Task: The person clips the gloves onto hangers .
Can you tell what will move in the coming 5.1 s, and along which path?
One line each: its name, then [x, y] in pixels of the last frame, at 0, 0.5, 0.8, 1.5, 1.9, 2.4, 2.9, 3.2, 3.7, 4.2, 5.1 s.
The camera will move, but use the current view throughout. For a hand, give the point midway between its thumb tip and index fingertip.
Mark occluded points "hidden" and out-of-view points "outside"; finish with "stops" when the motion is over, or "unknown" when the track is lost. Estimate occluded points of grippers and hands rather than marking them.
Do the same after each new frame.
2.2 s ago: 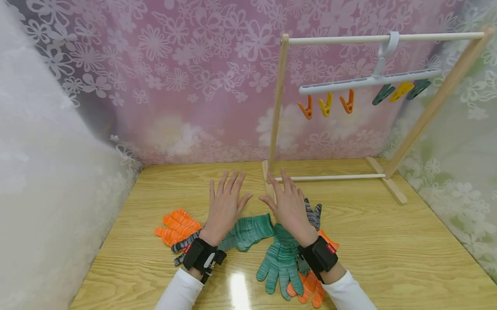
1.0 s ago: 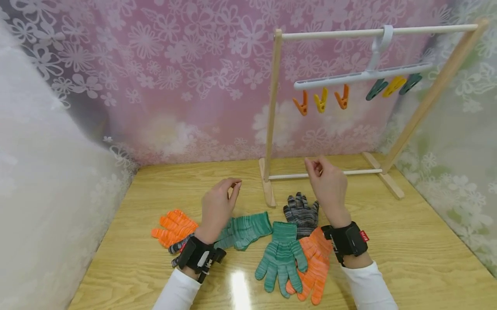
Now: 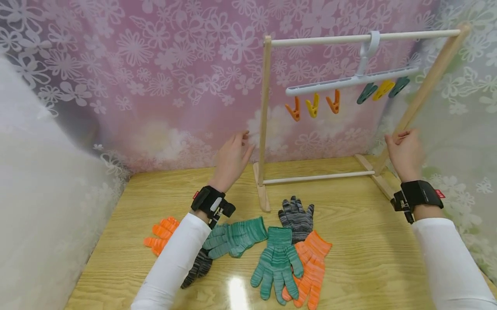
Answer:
wooden drying rack: [341, 111] [341, 111] [340, 112] [334, 112] [326, 112] [315, 113] [304, 114] [299, 115] [288, 117] [276, 117] [262, 118]
pale blue hanger with colored clips: [357, 80] [357, 80] [357, 80] [351, 81] [343, 82] [329, 83] [318, 84] [313, 85] [299, 86] [288, 87] [271, 88]
left hand: [255, 139] [264, 133] [268, 135] [263, 136] [254, 136] [242, 137] [232, 139] [226, 140] [217, 142] [207, 143] [193, 144]
right hand: [396, 135] [403, 129] [403, 129] [396, 132] [390, 133] [380, 136] [370, 135] [366, 136] [357, 137] [347, 138] [335, 139]

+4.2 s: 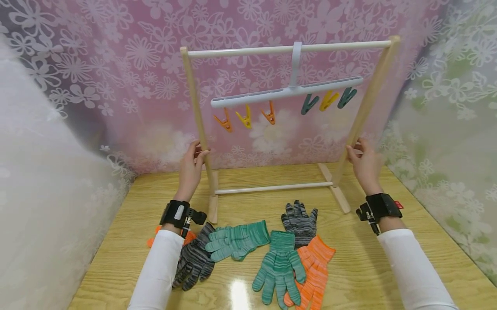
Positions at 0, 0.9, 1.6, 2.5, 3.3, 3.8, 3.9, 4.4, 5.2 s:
wooden drying rack: [280, 121] [266, 121] [260, 121] [256, 121] stops
pale blue hanger with colored clips: [292, 91] [276, 92] [270, 93] [265, 93] stops
left hand: [211, 146] [197, 146] [191, 146] [187, 148] [186, 148] [174, 147] [173, 147] [182, 129] [166, 161]
right hand: [352, 142] [339, 143] [333, 143] [330, 143] [332, 140] [331, 126] [317, 125] [226, 137] [192, 121]

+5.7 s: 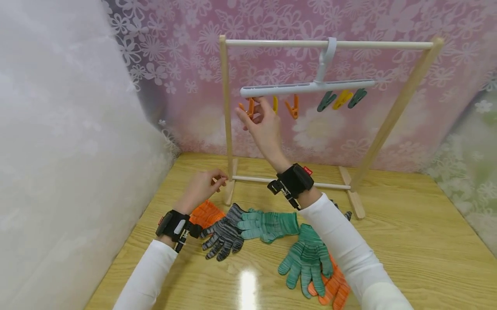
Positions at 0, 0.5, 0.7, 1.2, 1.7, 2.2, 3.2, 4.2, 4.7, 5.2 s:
black and gray striped glove: [225, 233] [226, 233] [226, 234] [226, 230] [229, 216] [238, 202] [255, 165] [259, 159] stops
left hand: [231, 181] [235, 210] [237, 216] [241, 206] [242, 190] [246, 178] [255, 142] [254, 131] [254, 126] [255, 127]
right hand: [245, 104] [248, 106] [250, 108] [252, 113] [254, 115] [254, 114] [255, 112] [259, 109] stops

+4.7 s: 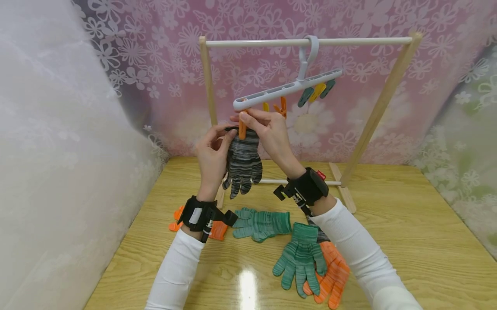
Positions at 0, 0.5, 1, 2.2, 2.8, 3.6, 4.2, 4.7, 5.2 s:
black and gray striped glove: [244, 160] [243, 161] [244, 163] [251, 167] [251, 169] [251, 170] [254, 171] [261, 163] [261, 163]
left hand: [238, 129] [238, 129] [239, 130] [246, 141] [247, 145] [245, 148] [246, 156] [239, 165] [233, 177]
right hand: [242, 112] [243, 113] [242, 117] [252, 127] [264, 125] [276, 119] [272, 119] stops

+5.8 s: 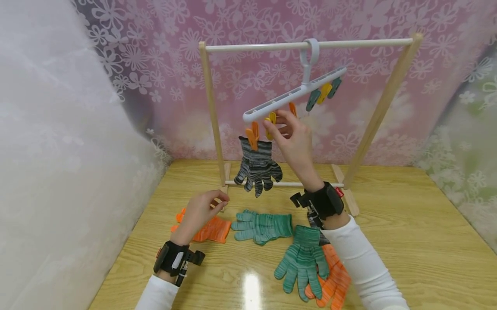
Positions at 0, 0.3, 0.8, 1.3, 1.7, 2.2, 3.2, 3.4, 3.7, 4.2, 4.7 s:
orange knit glove: [203, 227] [203, 227] [201, 225] [200, 224] [200, 221] [200, 219] [217, 200] [218, 196] [225, 186] [232, 175] [246, 172]
left hand: [231, 202] [230, 215] [229, 235] [228, 236] [225, 232] [224, 223] [231, 185] [235, 181] [237, 171] [248, 157] [253, 156]

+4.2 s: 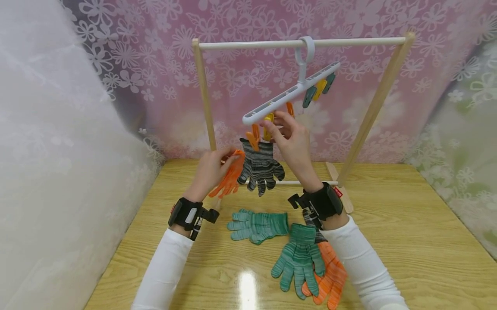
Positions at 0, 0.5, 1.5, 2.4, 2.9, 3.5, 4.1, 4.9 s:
orange knit glove: [229, 175] [243, 171] [263, 161] [269, 156] [268, 155] [272, 155] stops
left hand: [243, 156] [249, 155] [261, 146] [262, 135] [261, 137] [260, 139] [255, 143] [255, 146]
right hand: [270, 119] [272, 118] [275, 116] [276, 115] [275, 119] [279, 120] [299, 109] [288, 109]

